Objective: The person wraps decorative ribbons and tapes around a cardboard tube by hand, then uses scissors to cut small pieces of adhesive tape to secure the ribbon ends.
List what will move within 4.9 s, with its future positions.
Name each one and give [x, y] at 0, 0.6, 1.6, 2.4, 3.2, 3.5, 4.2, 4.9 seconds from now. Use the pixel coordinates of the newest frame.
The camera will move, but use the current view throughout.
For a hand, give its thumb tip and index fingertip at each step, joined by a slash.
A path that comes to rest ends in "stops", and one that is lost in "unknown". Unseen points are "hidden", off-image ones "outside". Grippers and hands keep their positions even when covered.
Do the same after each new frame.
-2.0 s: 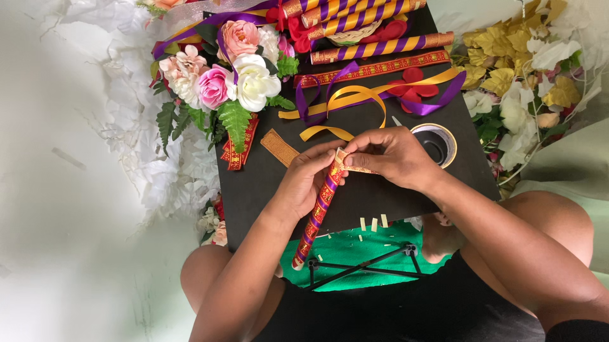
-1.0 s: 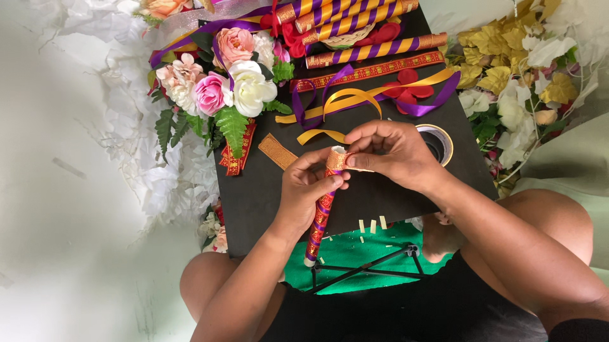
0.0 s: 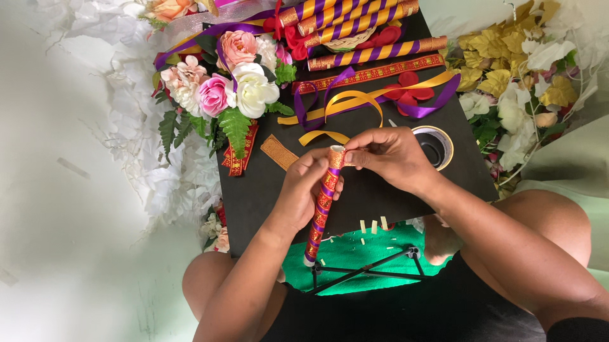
red and purple ribbon-wrapped tube: [323, 206] [325, 205] [337, 206] [319, 219] [299, 214] [307, 217] [306, 216] [316, 219]
short copper ribbon strip: [339, 158] [336, 158] [337, 158] [327, 158] [303, 147] [319, 153] [324, 156] [333, 160]
small piece of adhesive tape: [384, 223] [384, 223] [384, 223] [384, 223] [382, 221] [380, 174] [344, 158] [339, 161]
left hand: [328, 160]/[339, 152] [331, 167]/[343, 156] [331, 166]/[336, 153] [332, 165]/[333, 158] [307, 153]/[308, 149] [323, 160]/[323, 155] [330, 166]/[329, 158] [340, 171]/[337, 157]
right hand: [345, 161]/[343, 150] [344, 160]/[350, 151] [345, 155]/[344, 146] [329, 162]/[327, 153] [385, 224]/[383, 222] [387, 177]/[384, 169] [346, 162]/[343, 157] [345, 163]/[345, 166]

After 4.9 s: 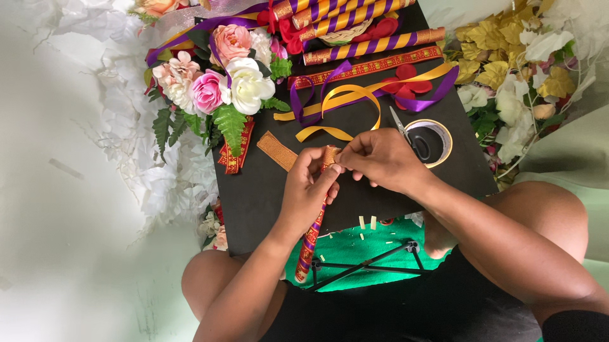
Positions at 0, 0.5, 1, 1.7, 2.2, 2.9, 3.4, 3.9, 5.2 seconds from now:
red and purple ribbon-wrapped tube: [316, 217] [320, 219] [310, 225] [311, 194] [331, 160] [303, 186] stops
short copper ribbon strip: [331, 156] [331, 158] [332, 161] [331, 138] [349, 146] stops
short copper ribbon strip: [277, 149] [277, 149] [277, 149] [277, 149] [277, 149] [277, 149] [277, 149] [288, 161] [350, 192]
small piece of adhesive tape: [373, 222] [373, 222] [373, 222] [373, 222] [366, 204] [356, 176] [357, 169] [375, 120] [362, 174]
left hand: [339, 166]/[335, 153] [328, 160]/[333, 159] [329, 160]/[335, 162] [337, 158]/[331, 143] [349, 162]/[338, 142] [348, 161]/[362, 168] [358, 171]/[358, 167] [283, 166]/[294, 159] [358, 200]/[356, 202]
right hand: [344, 158]/[343, 162] [335, 166]/[343, 155] [338, 159]/[336, 153] [356, 143]/[356, 119] [383, 242]/[380, 224] [369, 175]/[367, 180] [360, 171]/[355, 166] [384, 116]/[383, 114] [367, 169]/[363, 174]

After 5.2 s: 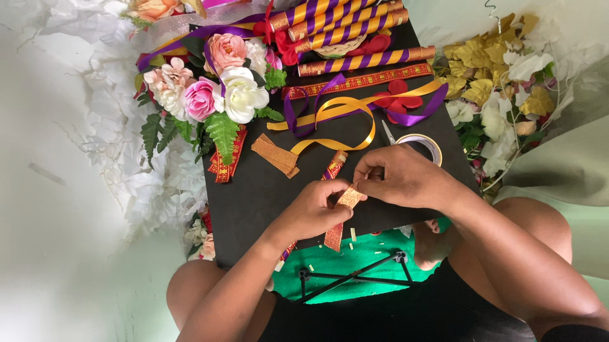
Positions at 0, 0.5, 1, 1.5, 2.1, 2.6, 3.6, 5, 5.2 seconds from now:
red and purple ribbon-wrapped tube: [326, 178] [326, 178] [326, 178] [309, 211] [257, 211] [292, 189] [322, 193] [327, 198] [325, 197]
short copper ribbon strip: [338, 161] [338, 161] [338, 161] [339, 161] [293, 216] [281, 250] [299, 244] [305, 254] [307, 254]
short copper ribbon strip: [344, 207] [344, 193] [320, 189] [399, 114] [403, 132] [360, 159] [356, 137] stops
small piece of adhesive tape: [354, 187] [343, 177] [319, 178] [404, 111] [405, 109] [345, 153] hidden hidden hidden
left hand: [350, 214]/[348, 216] [347, 184]/[350, 201] [320, 184]/[326, 196] [298, 263]/[278, 245] [253, 211]/[240, 200] [311, 160]/[295, 127] [334, 144]/[340, 124] [328, 145]/[324, 136] [350, 162]/[328, 137]
right hand: [359, 183]/[355, 187] [362, 152]/[359, 134] [315, 200]/[323, 184] [403, 115]/[408, 113] [406, 126]/[409, 119] [357, 154]/[349, 147] [340, 140]/[339, 124] [342, 143]/[342, 132] [343, 140]/[340, 130]

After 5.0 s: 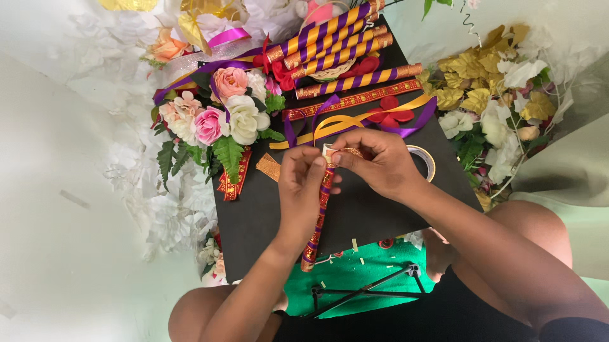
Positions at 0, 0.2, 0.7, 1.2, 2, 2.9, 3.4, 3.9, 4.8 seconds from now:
red and purple ribbon-wrapped tube: [320, 208] [319, 207] [318, 202] [318, 199] [315, 199] [316, 203] [327, 212] [317, 228] [289, 227]
short copper ribbon strip: [307, 264] [309, 264] [305, 256] [306, 252] [298, 248] [302, 255] [323, 268] [297, 284] [284, 286]
short copper ribbon strip: [341, 154] [341, 153] [338, 153] [337, 152] [332, 153] [331, 157] [331, 166] [334, 176] [291, 172]
left hand: [320, 159]/[318, 152] [342, 174]/[321, 153] [335, 171]/[325, 147] [339, 174]/[330, 143] [328, 166]/[325, 142] [325, 171]/[327, 145] [319, 172]/[337, 164] [332, 185]/[339, 175] [295, 179]/[299, 171]
right hand: [333, 158]/[333, 148] [334, 155]/[331, 146] [339, 151]/[342, 141] [336, 153]/[341, 145] [339, 154]/[343, 145] [339, 155]/[341, 147] [334, 168]/[333, 145] [335, 182]/[339, 170] [354, 248]/[360, 244]

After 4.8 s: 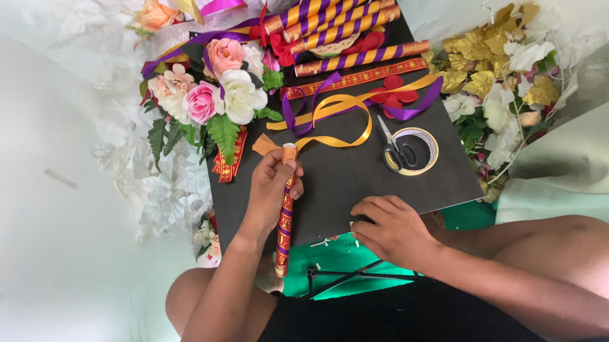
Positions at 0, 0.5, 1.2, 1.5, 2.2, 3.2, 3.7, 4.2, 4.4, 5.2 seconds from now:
red and purple ribbon-wrapped tube: [286, 211] [299, 215] [297, 215] [299, 214] [306, 218] [303, 232] [304, 231] [300, 230] [298, 204] [301, 212]
short copper ribbon strip: [281, 270] [286, 275] [283, 271] [284, 269] [298, 273] [293, 295] [293, 295] [280, 297] hidden hidden
short copper ribbon strip: [289, 154] [310, 158] [309, 158] [311, 159] [315, 162] [310, 170] [313, 167] [318, 165] [325, 164] [341, 171]
small piece of adhesive tape: [353, 227] [346, 152] [322, 151] [316, 161] [321, 162] hidden hidden hidden hidden hidden
left hand: [294, 161]/[297, 154] [316, 167]/[317, 158] [314, 167]/[314, 159] [318, 170]/[316, 160] [316, 167]/[320, 162] [304, 167]/[319, 169] [310, 165]/[322, 167] [328, 180]/[331, 165] [328, 181]/[330, 156] [338, 188]/[330, 164]
right hand: [353, 233]/[359, 229] [351, 162]/[350, 155] [329, 156]/[325, 150] [323, 163]/[322, 167] [325, 165]/[326, 170] [314, 169]/[312, 164] [317, 166]/[313, 162] [337, 152]/[327, 137] [407, 104]/[403, 104] [411, 167]/[407, 140]

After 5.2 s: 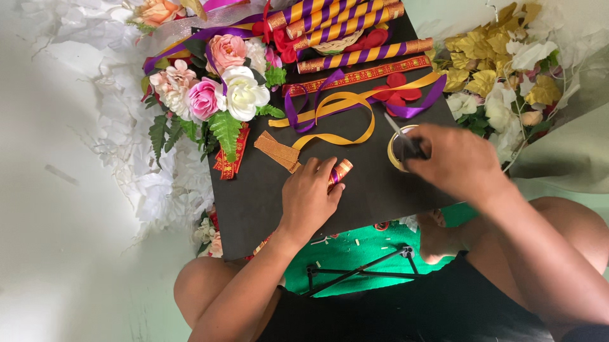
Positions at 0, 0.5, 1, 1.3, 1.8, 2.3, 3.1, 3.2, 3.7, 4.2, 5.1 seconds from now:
red and purple ribbon-wrapped tube: [303, 209] [324, 187] stops
black-handled scissors: [405, 139] [382, 178] [400, 157] [393, 144] stops
yellow adhesive tape roll: [410, 148] [349, 183] [331, 186] [335, 182] [334, 183] [339, 188] [332, 183] [334, 185] [338, 187] [329, 182] [344, 213]
left hand: [340, 186]/[333, 161] [377, 222]/[333, 141] [358, 221]/[324, 153] [355, 212]/[334, 146] [352, 215]/[334, 146] [359, 220]/[346, 149] [352, 214]/[336, 147] [353, 214]/[338, 144] [354, 218]/[347, 154] [347, 210]/[334, 149] [356, 224]/[352, 182]
right hand: [414, 165]/[410, 138] [367, 206]/[365, 170] [409, 173]/[407, 153] [381, 157]/[372, 152] [355, 176]/[353, 166] [364, 175]/[366, 176] [355, 175]/[355, 175] [358, 173]/[360, 175] [363, 179]/[369, 186] [351, 171]/[350, 166] [355, 180]/[361, 181]

